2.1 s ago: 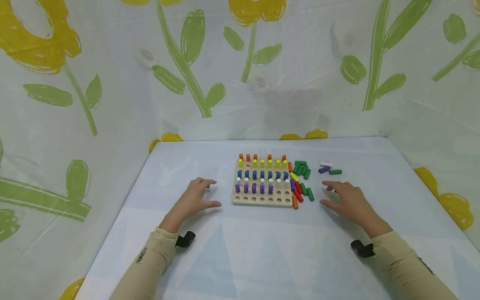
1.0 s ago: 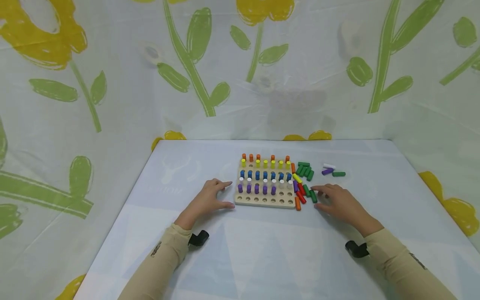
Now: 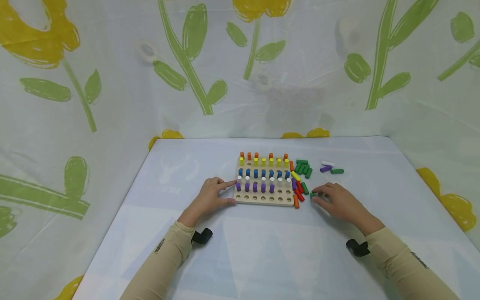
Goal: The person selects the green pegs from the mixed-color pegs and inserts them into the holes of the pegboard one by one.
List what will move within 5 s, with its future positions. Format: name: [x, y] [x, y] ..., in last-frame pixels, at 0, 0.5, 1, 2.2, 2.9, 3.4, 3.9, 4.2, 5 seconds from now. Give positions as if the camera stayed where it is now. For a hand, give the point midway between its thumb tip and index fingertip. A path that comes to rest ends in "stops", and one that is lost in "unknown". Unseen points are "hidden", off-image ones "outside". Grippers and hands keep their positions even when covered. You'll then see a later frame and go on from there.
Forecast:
green peg: [313, 195] [313, 192] [313, 192] [313, 191] [307, 189] [296, 193] [284, 194] [277, 194] [261, 194]
right hand: [312, 198] [313, 195] [313, 191] [311, 190] [305, 191] [295, 192] [282, 193] [275, 193] [257, 195]

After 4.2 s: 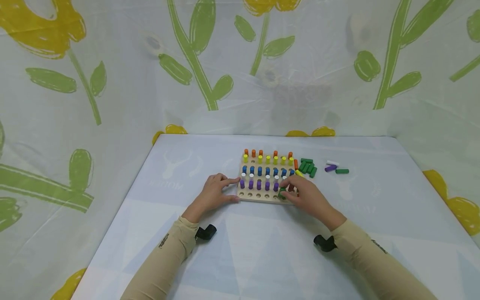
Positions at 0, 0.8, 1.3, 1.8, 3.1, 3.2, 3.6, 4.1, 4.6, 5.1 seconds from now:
green peg: [281, 193] [265, 193] [254, 192] [244, 192] stops
right hand: [279, 192] [261, 193] [250, 191] [241, 191] [250, 194] [252, 194] [260, 193] [270, 193] [277, 192] [286, 191]

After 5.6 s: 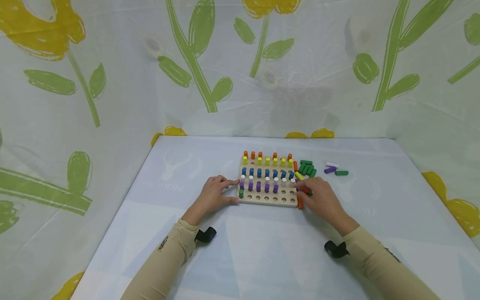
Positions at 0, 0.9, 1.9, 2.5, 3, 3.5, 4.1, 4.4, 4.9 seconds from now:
green peg: [310, 193] [310, 193] [309, 191] [311, 191] [312, 190] [312, 191] [311, 189] [306, 191] [296, 191]
right hand: [295, 192] [306, 188] [309, 186] [313, 183] [310, 187] [310, 192] [309, 189] [305, 190] [295, 191]

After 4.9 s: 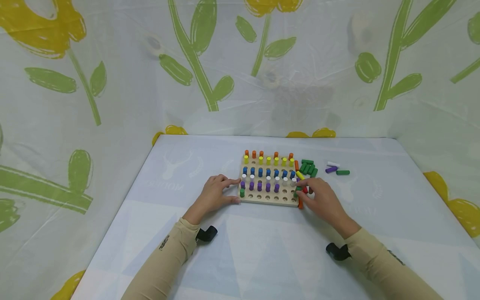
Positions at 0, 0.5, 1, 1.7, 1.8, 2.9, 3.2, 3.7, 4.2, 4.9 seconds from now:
green peg: [298, 191] [290, 191] [281, 193] [269, 192] [267, 192] [252, 193] stops
right hand: [296, 191] [289, 192] [279, 193] [266, 193] [264, 193] [249, 194] [249, 194] [249, 194] [257, 195] [268, 192]

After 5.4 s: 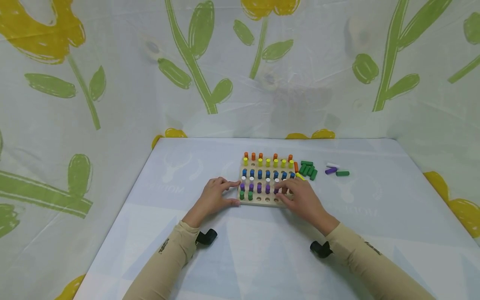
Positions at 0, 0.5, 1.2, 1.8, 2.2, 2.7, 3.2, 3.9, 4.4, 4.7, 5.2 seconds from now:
right hand: [274, 193] [281, 191] [292, 188] [300, 184] [307, 181] [311, 180] [313, 177] [312, 176] [311, 178] [312, 178] [315, 176]

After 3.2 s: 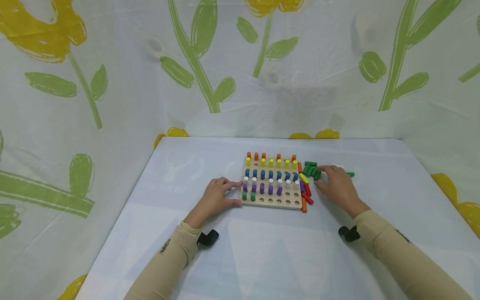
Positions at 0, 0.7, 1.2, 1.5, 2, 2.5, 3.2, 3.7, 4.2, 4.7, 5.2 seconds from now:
green peg: [317, 175] [318, 175] [317, 179] [317, 182] [318, 180] [319, 179] [319, 182] [315, 184] [312, 184] [307, 186] [302, 189]
right hand: [317, 178] [316, 177] [315, 179] [316, 178] [319, 177] [317, 180] [317, 182] [314, 183] [310, 185] [305, 187] [300, 190]

